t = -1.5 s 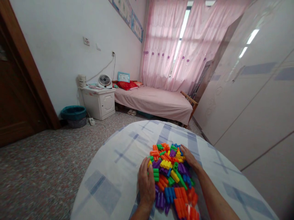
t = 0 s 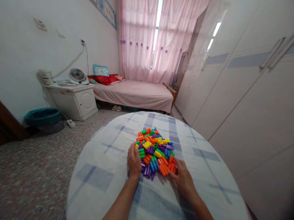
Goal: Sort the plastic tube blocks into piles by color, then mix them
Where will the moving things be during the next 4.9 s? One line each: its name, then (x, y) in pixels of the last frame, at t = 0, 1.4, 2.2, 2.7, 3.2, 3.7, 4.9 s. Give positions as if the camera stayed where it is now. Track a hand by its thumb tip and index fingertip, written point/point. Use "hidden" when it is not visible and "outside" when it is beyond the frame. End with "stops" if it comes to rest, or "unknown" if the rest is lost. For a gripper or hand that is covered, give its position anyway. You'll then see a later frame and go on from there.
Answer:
small orange tube block: hidden (174, 156) (174, 157) (173, 157) (173, 157) (173, 158) (186, 156)
left hand: (136, 147)/(136, 142) (135, 148)/(140, 146) stops
right hand: (171, 169)/(171, 157) (174, 158)/(172, 157) (175, 159)/(172, 156) (174, 159)/(172, 156) (175, 160)/(171, 156) (175, 159)/(172, 156) (187, 156)/(186, 155)

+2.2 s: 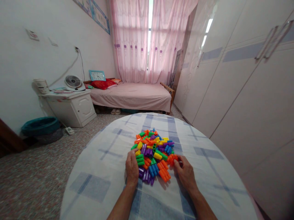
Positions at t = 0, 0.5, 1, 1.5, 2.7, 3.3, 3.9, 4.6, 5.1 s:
small orange tube block: (173, 158) (173, 159) (173, 159) (172, 159) (186, 156) (192, 158) (191, 157) stops
small orange tube block: hidden hidden hidden hidden (171, 162) (171, 162) (171, 162) (177, 157) (201, 158)
right hand: (175, 160)/(173, 158) (174, 161)/(173, 158) (175, 161)/(171, 158) (175, 161)/(173, 157) (188, 156)/(187, 155) (196, 158)/(200, 155) (183, 159)/(181, 154) (177, 162)/(176, 154) (198, 159)/(202, 157)

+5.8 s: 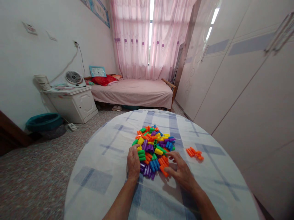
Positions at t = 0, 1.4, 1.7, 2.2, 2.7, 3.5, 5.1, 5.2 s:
long orange tube block: (164, 166) (181, 160) (193, 155) (193, 155) (200, 163) stops
orange triple tube block: hidden (164, 160) (164, 160) (164, 160) (164, 160) (169, 158) (197, 150) (197, 149)
left hand: (135, 147)/(140, 146) (135, 147)/(140, 146) (135, 147)/(140, 146) (135, 147)/(140, 146) (135, 147)/(140, 146) (159, 160)/(157, 148) (151, 153)/(149, 147) (151, 153)/(149, 147)
right hand: (166, 167)/(165, 156) (179, 164)/(178, 155) (190, 157)/(192, 149) (189, 155)/(187, 151) (166, 162)/(167, 158) (170, 160)/(169, 153) (202, 151)/(203, 148) (197, 150)/(198, 147)

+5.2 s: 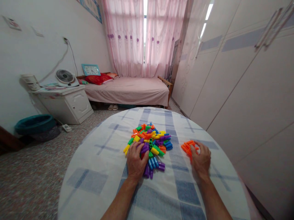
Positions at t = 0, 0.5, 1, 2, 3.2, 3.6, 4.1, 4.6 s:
orange double tube block: (162, 149) (162, 149) (164, 152) (202, 152) (209, 154) stops
purple double tube block: (161, 166) (161, 166) (161, 166) (161, 166) (165, 163) (173, 153) (161, 157) (119, 141)
left hand: (147, 151)/(145, 145) (146, 150)/(145, 144) (144, 149)/(144, 145) (143, 149)/(144, 146) (143, 149)/(144, 146) (143, 149)/(144, 146) (158, 160)/(160, 154) (119, 145)/(117, 139)
right hand: (192, 146)/(193, 142) (167, 154)/(163, 146) (165, 156)/(162, 150) (200, 151)/(204, 149) (170, 164)/(166, 159) (178, 152)/(175, 154) (164, 158)/(163, 154) (206, 150)/(212, 148)

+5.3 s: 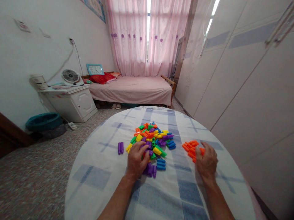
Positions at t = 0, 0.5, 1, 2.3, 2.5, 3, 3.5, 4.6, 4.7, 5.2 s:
small purple tube block: hidden (151, 151) (120, 146) stops
purple tube block: (142, 143) (142, 143) (142, 143) (142, 143) (142, 142) (140, 141) (122, 138) (120, 138) (119, 138) (117, 139)
left hand: (146, 151)/(149, 146) (150, 153)/(151, 149) (121, 144)/(120, 142) (142, 147)/(141, 143) (142, 147)/(140, 143) (137, 146)/(139, 141) (118, 141)/(121, 136) (125, 142)/(127, 139) (125, 141)/(126, 139) (136, 150)/(135, 146)
right hand: (198, 147)/(200, 142) (173, 152)/(172, 144) stops

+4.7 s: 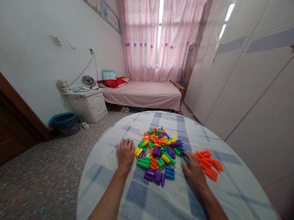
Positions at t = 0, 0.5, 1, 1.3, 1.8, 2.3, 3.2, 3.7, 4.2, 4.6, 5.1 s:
purple tube block: (142, 155) (143, 154) (142, 149) (129, 145) stops
purple triple tube block: (157, 152) (157, 152) (157, 152) (157, 152) (157, 152) (156, 151) (121, 145) stops
left hand: (133, 145)/(134, 142) (144, 154)/(143, 151) (142, 150)/(144, 148) (127, 144)/(128, 141) (152, 153)/(152, 146) (153, 154)/(154, 145) (135, 145)/(136, 140) (146, 149)/(146, 142) (146, 141)/(146, 139) (171, 144)/(172, 142) (175, 144)/(175, 144)

